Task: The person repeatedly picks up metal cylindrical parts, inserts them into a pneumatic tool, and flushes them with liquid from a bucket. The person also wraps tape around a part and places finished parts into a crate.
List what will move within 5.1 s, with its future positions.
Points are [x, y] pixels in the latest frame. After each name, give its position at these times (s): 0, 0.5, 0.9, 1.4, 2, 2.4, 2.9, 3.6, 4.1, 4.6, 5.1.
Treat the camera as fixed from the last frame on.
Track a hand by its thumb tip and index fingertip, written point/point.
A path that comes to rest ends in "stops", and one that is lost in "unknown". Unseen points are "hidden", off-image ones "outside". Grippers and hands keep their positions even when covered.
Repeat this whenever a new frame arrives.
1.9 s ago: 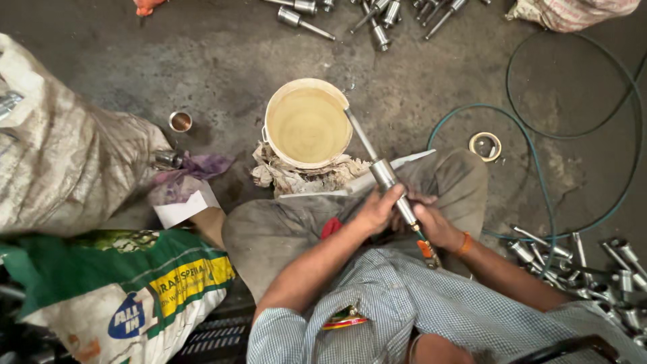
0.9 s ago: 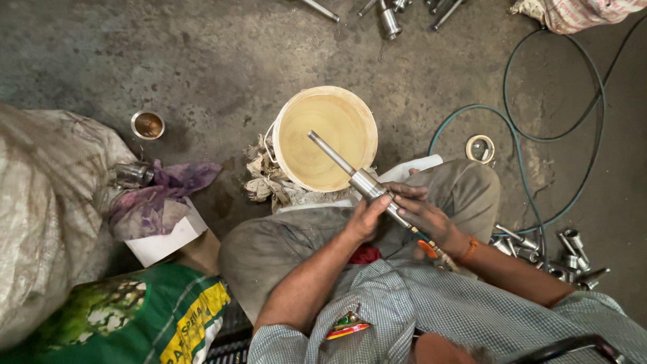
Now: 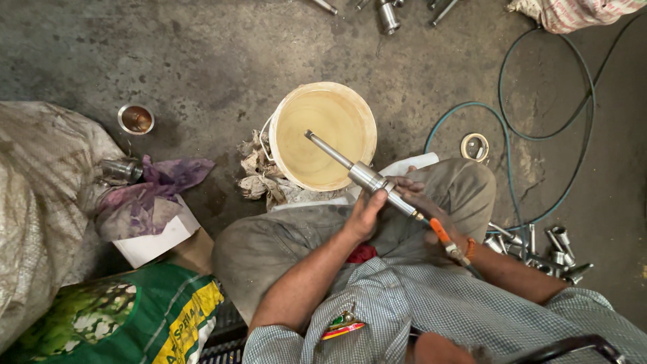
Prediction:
steel cylindrical part with long stem: [350, 166] [353, 163] [349, 160] [344, 150] [335, 142] [329, 139] [325, 137] [344, 170] [330, 195] [365, 234] [395, 240]
pneumatic tool with orange valve lever and hose: [400, 203] [406, 190] [406, 181] [401, 167] [387, 155] [377, 151] [372, 149] [391, 213] [383, 231] [412, 275] [427, 285]
left hand: [382, 192]/[408, 182] [390, 193]/[406, 173] [391, 192]/[401, 170] [386, 186]/[391, 161] [396, 188]/[403, 182] [396, 189]/[399, 179] [394, 187]/[396, 173] [345, 168]/[366, 174] [339, 195]/[353, 199] [442, 278]/[421, 267] [441, 280]/[426, 256]
right hand: [429, 239]/[406, 198] [439, 206]/[412, 185] [457, 189]/[415, 172] [455, 164]/[406, 160] [438, 150]/[396, 148] [424, 146]/[384, 144] [414, 144]/[378, 141] [402, 250]/[407, 210] [414, 239]/[433, 229] [416, 289]/[381, 288] [431, 286]/[399, 257]

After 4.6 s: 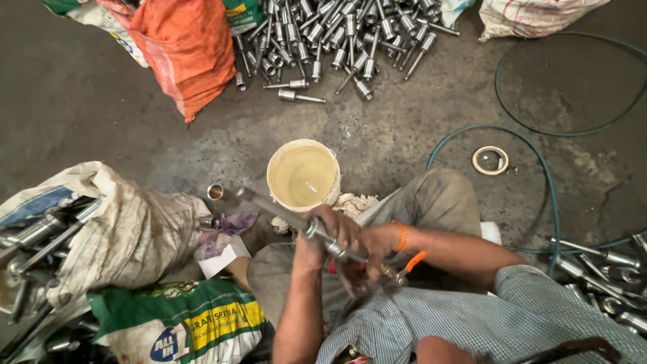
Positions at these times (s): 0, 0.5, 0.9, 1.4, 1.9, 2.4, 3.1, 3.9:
steel cylindrical part with long stem: [291, 217] [314, 220] [313, 223] [312, 214] [309, 218] [318, 215] [324, 212] [339, 149]
pneumatic tool with orange valve lever and hose: [346, 253] [359, 260] [357, 251] [360, 230] [358, 233] [365, 237] [369, 237] [361, 233]
left hand: [313, 226]/[328, 234] [337, 239]/[346, 232] [320, 215]/[325, 209] [316, 207]/[312, 194] [299, 214]/[286, 196] [311, 202]/[299, 190] [308, 206]/[302, 189] [324, 124]/[325, 126]
right hand: [378, 279]/[355, 284] [373, 266]/[344, 244] [341, 260]/[356, 257] [343, 244]/[346, 233] [346, 248]/[341, 236] [352, 249]/[341, 230] [358, 249]/[354, 241] [355, 251]/[347, 223]

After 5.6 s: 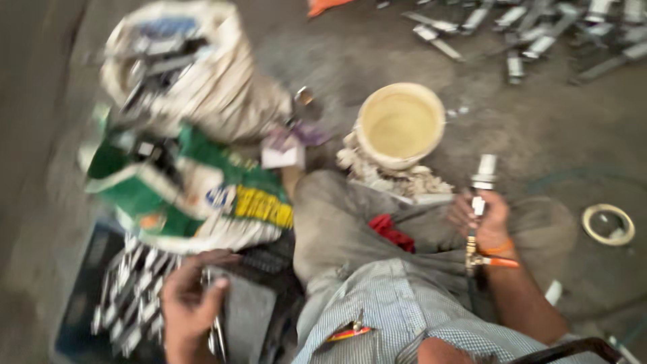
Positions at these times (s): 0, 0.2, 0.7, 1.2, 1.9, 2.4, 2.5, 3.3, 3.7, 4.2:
steel cylindrical part with long stem: hidden hidden hidden hidden hidden [297, 209] [322, 199] [359, 203] [383, 150] [371, 156]
pneumatic tool with orange valve lever and hose: [482, 189] [511, 173] [495, 192] [480, 209] [422, 183] [399, 210] [395, 216] [402, 230] [422, 195] [398, 201]
left hand: [226, 271]/[225, 253] [101, 316]/[109, 333] [206, 322]/[195, 319] [200, 287]/[178, 290] [152, 296]/[146, 309] [244, 197]/[248, 221] [275, 179]/[275, 203] [325, 189]/[332, 181] [363, 160]/[350, 113] [384, 155]/[399, 128]
right hand: [484, 190]/[471, 201] [515, 179]/[498, 197] unknown

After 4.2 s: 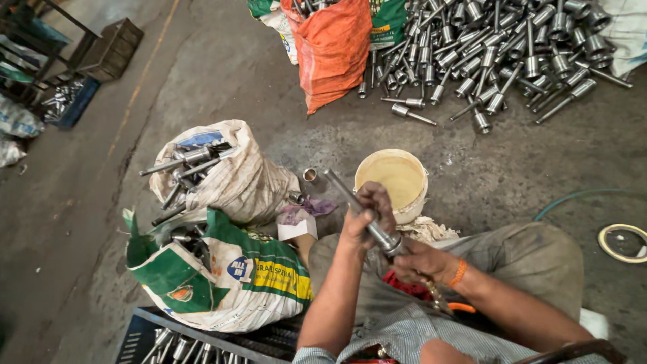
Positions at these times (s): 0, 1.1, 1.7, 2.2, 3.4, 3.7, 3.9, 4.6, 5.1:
steel cylindrical part with long stem: [364, 214] [367, 207] [372, 208] [460, 164] [446, 225] [427, 224] [416, 215] [401, 210] [399, 207]
pneumatic tool with orange valve lever and hose: [400, 253] [403, 254] [408, 244] [456, 210] [467, 275] [448, 272] [439, 258] [425, 238] [423, 233]
left hand: [369, 210]/[380, 187] [366, 195]/[394, 175] [362, 193]/[385, 176] [446, 290]/[448, 264] [459, 261]/[475, 266] [431, 239]/[445, 255] [427, 228]/[441, 243] [411, 219]/[436, 224] [408, 216]/[434, 223]
right hand: [389, 260]/[383, 252] [394, 260]/[386, 244] [396, 255]/[396, 233] [441, 211]/[443, 214] [458, 294]/[461, 286] [466, 283]/[468, 268] [453, 292]/[446, 264] [441, 281]/[430, 246] [436, 281]/[427, 240]

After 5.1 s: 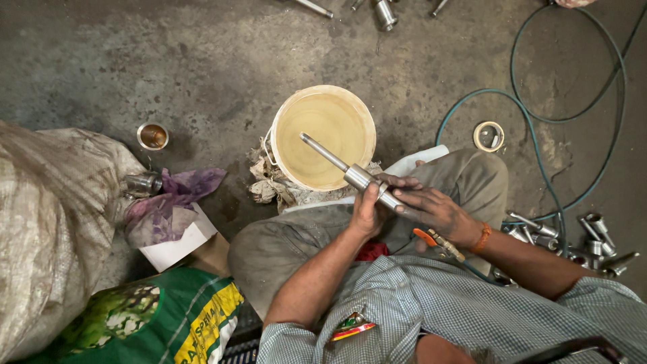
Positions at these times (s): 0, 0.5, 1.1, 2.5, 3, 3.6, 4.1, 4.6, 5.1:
steel cylindrical part with long stem: [345, 169] [346, 165] [347, 157] [334, 147] [331, 147] [338, 146] [338, 164] [354, 188] [407, 191]
pneumatic tool with orange valve lever and hose: [390, 200] [396, 197] [404, 176] [381, 153] [375, 153] [385, 156] [388, 206] [409, 234] [441, 239]
left hand: [372, 185]/[400, 185] [370, 183]/[400, 176] [381, 180]/[397, 164] [396, 185]/[404, 166] [393, 184]/[400, 162] [384, 179]/[397, 168] [346, 169]/[371, 174] [372, 209]/[391, 196] [464, 231]/[452, 203]
right hand: [415, 249]/[397, 208] [425, 240]/[404, 196] [448, 185]/[415, 169] [432, 148]/[398, 150] [425, 147]/[392, 148] [437, 157]/[402, 159] [407, 240]/[411, 217] [422, 221]/[408, 194] [429, 229]/[398, 242]

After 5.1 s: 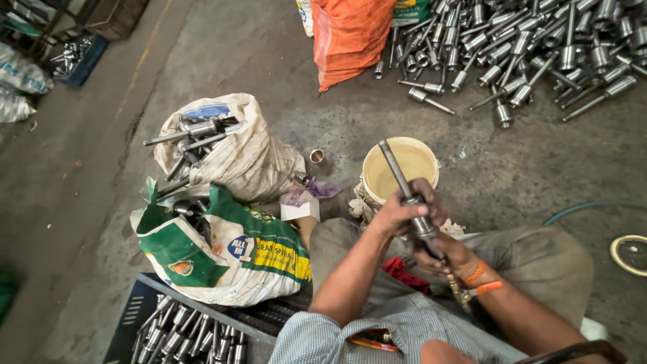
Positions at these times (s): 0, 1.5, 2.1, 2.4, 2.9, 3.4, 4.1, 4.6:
steel cylindrical part with long stem: [406, 190] [379, 209] [380, 209] [388, 204] [402, 196] [407, 192] [426, 175] [465, 116]
pneumatic tool with orange valve lever and hose: [431, 244] [418, 243] [413, 246] [417, 244] [426, 241] [434, 240] [444, 229] [459, 198]
left hand: [422, 212]/[429, 201] [382, 201]/[376, 184] [369, 192]/[363, 176] [383, 187]/[377, 177] [401, 178]/[394, 163] [406, 167]/[398, 157] [440, 124]/[427, 134] [465, 90]/[457, 109]
right hand: [435, 246]/[411, 253] [401, 251]/[402, 225] [398, 257]/[396, 237] [402, 256]/[398, 240] [413, 251]/[411, 246] [419, 247]/[418, 246] [423, 233]/[421, 214] [444, 207]/[448, 193]

